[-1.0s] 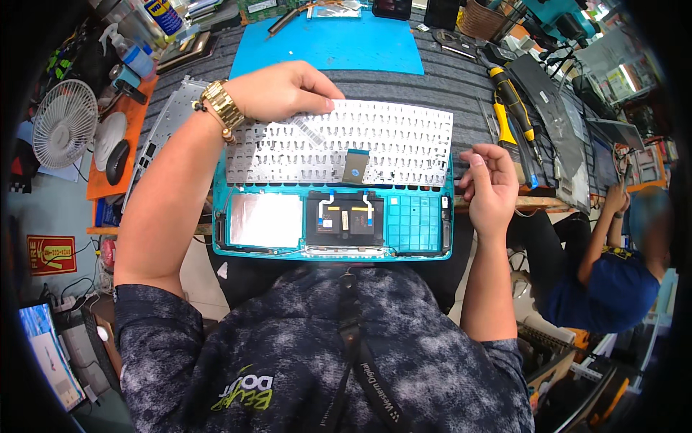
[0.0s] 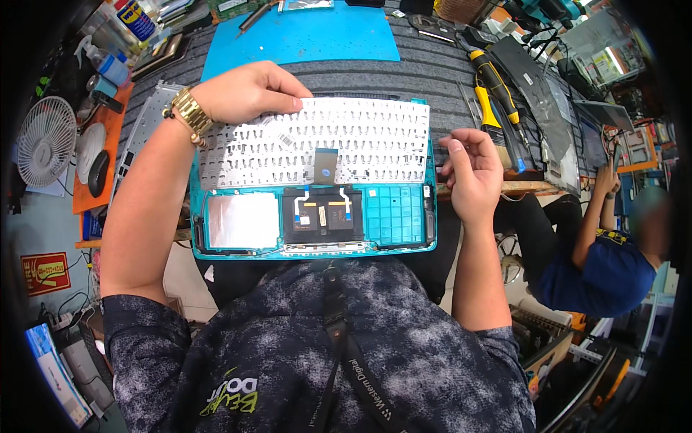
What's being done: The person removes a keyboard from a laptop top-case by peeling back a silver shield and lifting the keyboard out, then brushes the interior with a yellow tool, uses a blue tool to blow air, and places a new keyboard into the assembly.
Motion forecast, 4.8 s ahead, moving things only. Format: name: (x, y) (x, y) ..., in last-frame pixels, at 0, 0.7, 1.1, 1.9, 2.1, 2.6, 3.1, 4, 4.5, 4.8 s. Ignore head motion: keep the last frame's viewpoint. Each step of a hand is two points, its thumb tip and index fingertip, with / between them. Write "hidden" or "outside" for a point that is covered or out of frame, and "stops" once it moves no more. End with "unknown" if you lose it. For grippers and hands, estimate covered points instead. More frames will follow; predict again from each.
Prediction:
laptop keyboard with silver backing: (316, 142) (315, 142) (308, 147) (297, 149) (297, 149) (302, 146) (303, 144) (310, 158) (307, 157) (299, 157)
teal laptop top-case: (315, 179) (315, 179) (315, 179) (315, 179) (315, 179) (312, 177) (313, 173) (322, 170) (323, 164) (318, 167)
left hand: (302, 109)/(313, 112) (306, 121)/(301, 108) (310, 124)/(303, 105) (267, 92)/(256, 83) (206, 120)/(191, 113) (221, 171)/(194, 145) (211, 177)/(199, 144) (177, 197)/(157, 151) (169, 199)/(144, 150) (172, 197)/(143, 132)
right hand: (452, 143)/(454, 134) (449, 143)/(450, 137) (454, 146)/(454, 139) (456, 144)/(454, 137) (455, 145)/(454, 139) (432, 150)/(444, 132) (415, 147)/(435, 123) (473, 169)/(487, 132) (494, 173)/(511, 129) (488, 165)/(498, 120)

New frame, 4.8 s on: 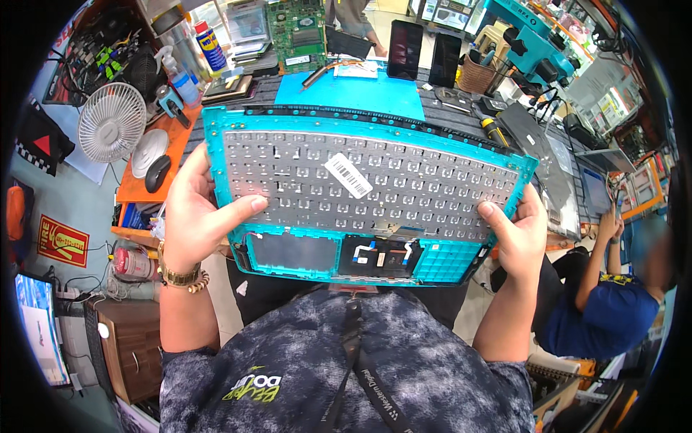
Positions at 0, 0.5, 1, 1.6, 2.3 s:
laptop keyboard with silver backing: (365, 186) (360, 183) (365, 209) (374, 225) (364, 165)
teal laptop top-case: (362, 206) (359, 205) (366, 212) (371, 212) (359, 192)
left hand: (263, 199)/(246, 147) (267, 199)/(247, 143) (232, 201)/(211, 203) (228, 220)/(198, 215) (274, 170)/(256, 143)
right hand: (484, 205)/(493, 174) (472, 210)/(490, 169) (536, 223)/(537, 212) (507, 239)/(530, 223) (453, 178)/(466, 153)

